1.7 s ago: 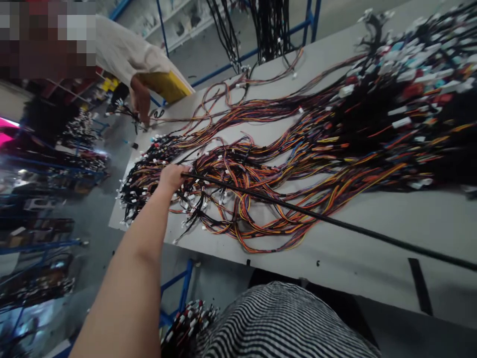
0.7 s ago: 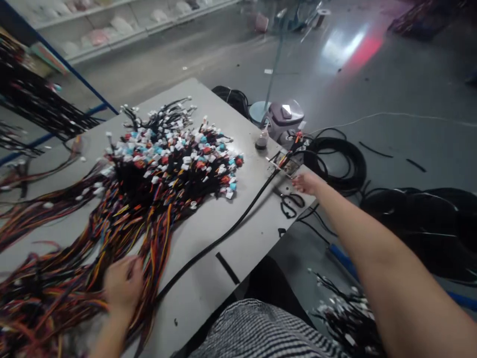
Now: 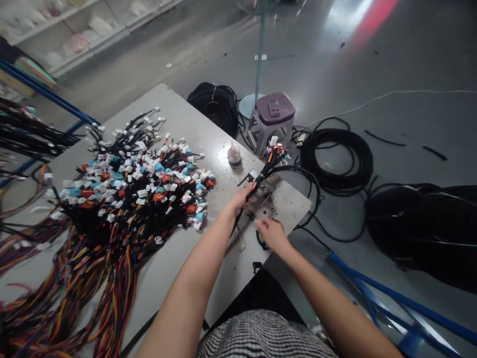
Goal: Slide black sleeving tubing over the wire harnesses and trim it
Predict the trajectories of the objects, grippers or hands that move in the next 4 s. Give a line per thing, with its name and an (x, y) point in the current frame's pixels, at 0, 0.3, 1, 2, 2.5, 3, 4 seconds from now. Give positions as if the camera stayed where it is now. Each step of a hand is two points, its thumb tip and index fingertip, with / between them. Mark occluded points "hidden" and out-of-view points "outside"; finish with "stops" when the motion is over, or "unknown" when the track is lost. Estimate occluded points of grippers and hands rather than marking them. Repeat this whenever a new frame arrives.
wire harness with black sleeve: (244, 206) (244, 203) (239, 209) (239, 214) (239, 224) (229, 231) (253, 240)
black scissors: (262, 237) (262, 237) (262, 237) (269, 233) (272, 222) (271, 223) (266, 238)
left hand: (252, 180)/(254, 194) (255, 183)/(256, 194) (252, 181)/(253, 195) (250, 179)/(254, 196) (242, 188)/(247, 204) (233, 196)/(237, 212) (267, 230)/(266, 237)
right hand: (259, 219)/(260, 225) (265, 148)/(268, 154) (270, 159)/(272, 165) (272, 239)/(277, 235) (265, 215)/(266, 229) (262, 212)/(267, 226) (268, 226)/(267, 225)

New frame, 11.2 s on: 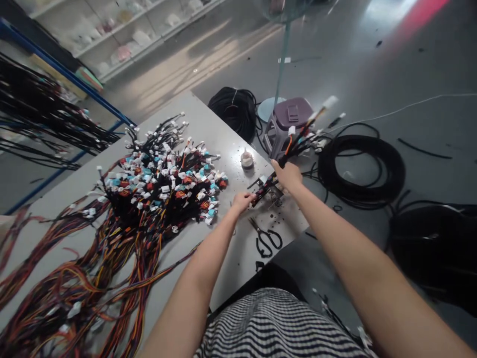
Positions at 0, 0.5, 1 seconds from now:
multicolored wire harness: (190, 256) (257, 198) (259, 195)
right hand: (276, 162)/(279, 171) (231, 224)/(235, 221) (246, 238)/(245, 241)

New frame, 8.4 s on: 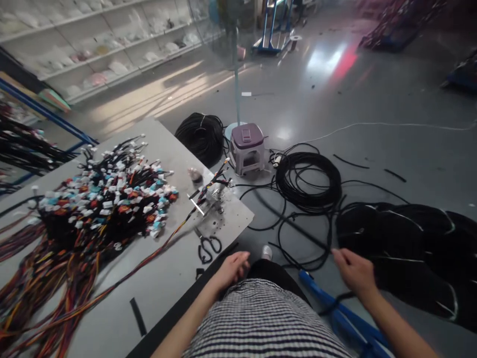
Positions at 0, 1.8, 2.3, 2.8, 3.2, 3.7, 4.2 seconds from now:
multicolored wire harness: (171, 237) (171, 237) (171, 237) (171, 237) (171, 237) (171, 237) (167, 267)
black sleeving tubing: (307, 235) hidden hidden (315, 163) (269, 171) (244, 226) (235, 185)

